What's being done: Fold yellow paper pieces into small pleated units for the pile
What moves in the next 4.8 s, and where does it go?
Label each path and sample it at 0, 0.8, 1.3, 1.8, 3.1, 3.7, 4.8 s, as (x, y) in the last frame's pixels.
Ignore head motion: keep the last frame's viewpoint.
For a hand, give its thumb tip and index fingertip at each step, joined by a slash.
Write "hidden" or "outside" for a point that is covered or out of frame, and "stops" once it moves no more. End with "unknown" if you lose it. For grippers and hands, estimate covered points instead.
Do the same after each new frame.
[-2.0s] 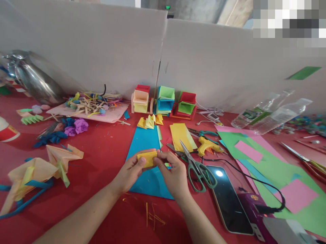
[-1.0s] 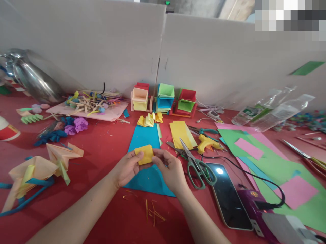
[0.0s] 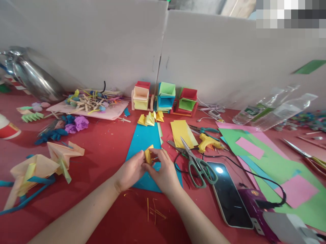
small folded yellow paper: (149, 155) (149, 156) (147, 165) (146, 169) (150, 159) (152, 163) (173, 116)
left hand: (147, 150)/(158, 149) (149, 153)/(151, 153) (150, 154)/(150, 159) (152, 160)/(148, 162) (155, 166)/(153, 163) (155, 169)/(153, 165) (156, 161)/(155, 156)
right hand: (146, 164)/(147, 152) (157, 155)/(153, 146) (153, 160)/(149, 152) (153, 163)/(150, 167) (157, 157)/(156, 161) (157, 155)/(155, 161) (174, 117)/(172, 118)

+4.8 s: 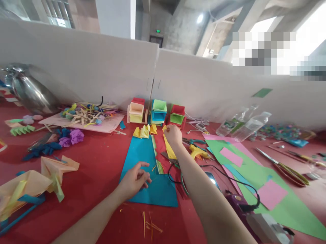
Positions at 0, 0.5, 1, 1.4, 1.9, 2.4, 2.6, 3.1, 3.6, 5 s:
left hand: (151, 171)/(150, 167) (152, 172)/(152, 169) (151, 171)/(151, 168) (146, 165)/(146, 160) (142, 145)/(139, 135) (141, 138)/(140, 126) (144, 137)/(142, 124) (137, 158)/(137, 149) (133, 159)/(130, 147) unknown

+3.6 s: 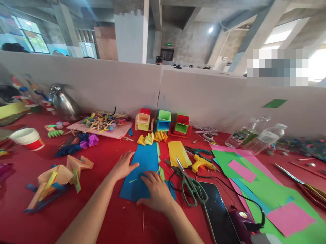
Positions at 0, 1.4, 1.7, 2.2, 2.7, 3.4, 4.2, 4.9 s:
creased peach paper: (79, 164) hidden (72, 139) (76, 144) (81, 149) (156, 161) (149, 164) (150, 168)
small light green paper: (77, 181) (77, 181) (60, 142) (116, 178) (115, 174) (86, 188) stops
right hand: (140, 197)/(141, 177) (148, 180)/(148, 183) (147, 180)/(147, 179) (119, 179)/(127, 158) (112, 168)/(114, 159) (162, 161)/(160, 161) (164, 175)/(161, 156) (159, 170)/(157, 160)

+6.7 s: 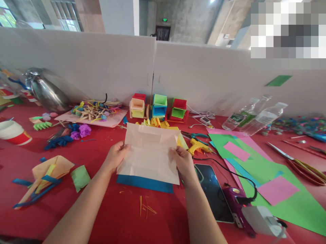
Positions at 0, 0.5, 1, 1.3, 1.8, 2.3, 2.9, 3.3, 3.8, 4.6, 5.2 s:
creased peach paper: (151, 153) (154, 163) (144, 171) (142, 176) (137, 166) (140, 152) (93, 162) (90, 158) (105, 151) (143, 158) (145, 158)
left hand: (133, 146)/(133, 145) (135, 150)/(135, 153) (133, 146)/(133, 147) (134, 148)/(132, 153) (123, 139)/(125, 145) (123, 147)/(123, 142) (105, 169)/(109, 162) (117, 163)/(117, 149) (109, 183)/(104, 150) (122, 166)/(131, 161) (123, 175)/(124, 179)
right hand: (170, 148)/(169, 149) (176, 145)/(174, 147) (166, 148)/(165, 154) (159, 153)/(160, 143) (156, 152)/(160, 143) (158, 152)/(158, 149) (124, 161)/(126, 151) (130, 180)/(128, 163) (119, 158)/(118, 156) (163, 176)/(159, 177) (161, 180)/(159, 185)

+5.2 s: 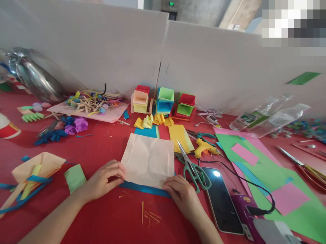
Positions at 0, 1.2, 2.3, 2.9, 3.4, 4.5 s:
creased peach paper: (148, 160) (149, 157) (149, 165) (148, 168) (144, 171) (142, 167)
left hand: (123, 179)/(124, 183) (136, 180)/(137, 184) (130, 178)/(137, 176) (125, 176)/(132, 162) (126, 167)/(129, 148) (136, 172)/(147, 170)
right hand: (166, 186)/(164, 192) (160, 186)/(157, 186) (160, 188)/(153, 178) (168, 173)/(166, 169) (165, 172)/(170, 154) (159, 189)/(152, 182)

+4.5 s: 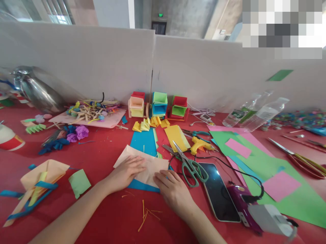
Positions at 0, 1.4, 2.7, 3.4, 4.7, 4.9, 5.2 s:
creased peach paper: (142, 167) (151, 159) (150, 158) stops
left hand: (137, 172)/(147, 169) (140, 182)/(142, 183) (141, 181)/(140, 183) (141, 180)/(139, 186) (143, 188)/(146, 188) (144, 186)/(143, 187) (143, 183)/(140, 188)
right hand: (159, 185)/(152, 179) (162, 184)/(156, 184) (158, 183)/(155, 182) (158, 180)/(158, 183) (159, 181)/(152, 182) (158, 184)/(154, 182) (158, 180)/(158, 181)

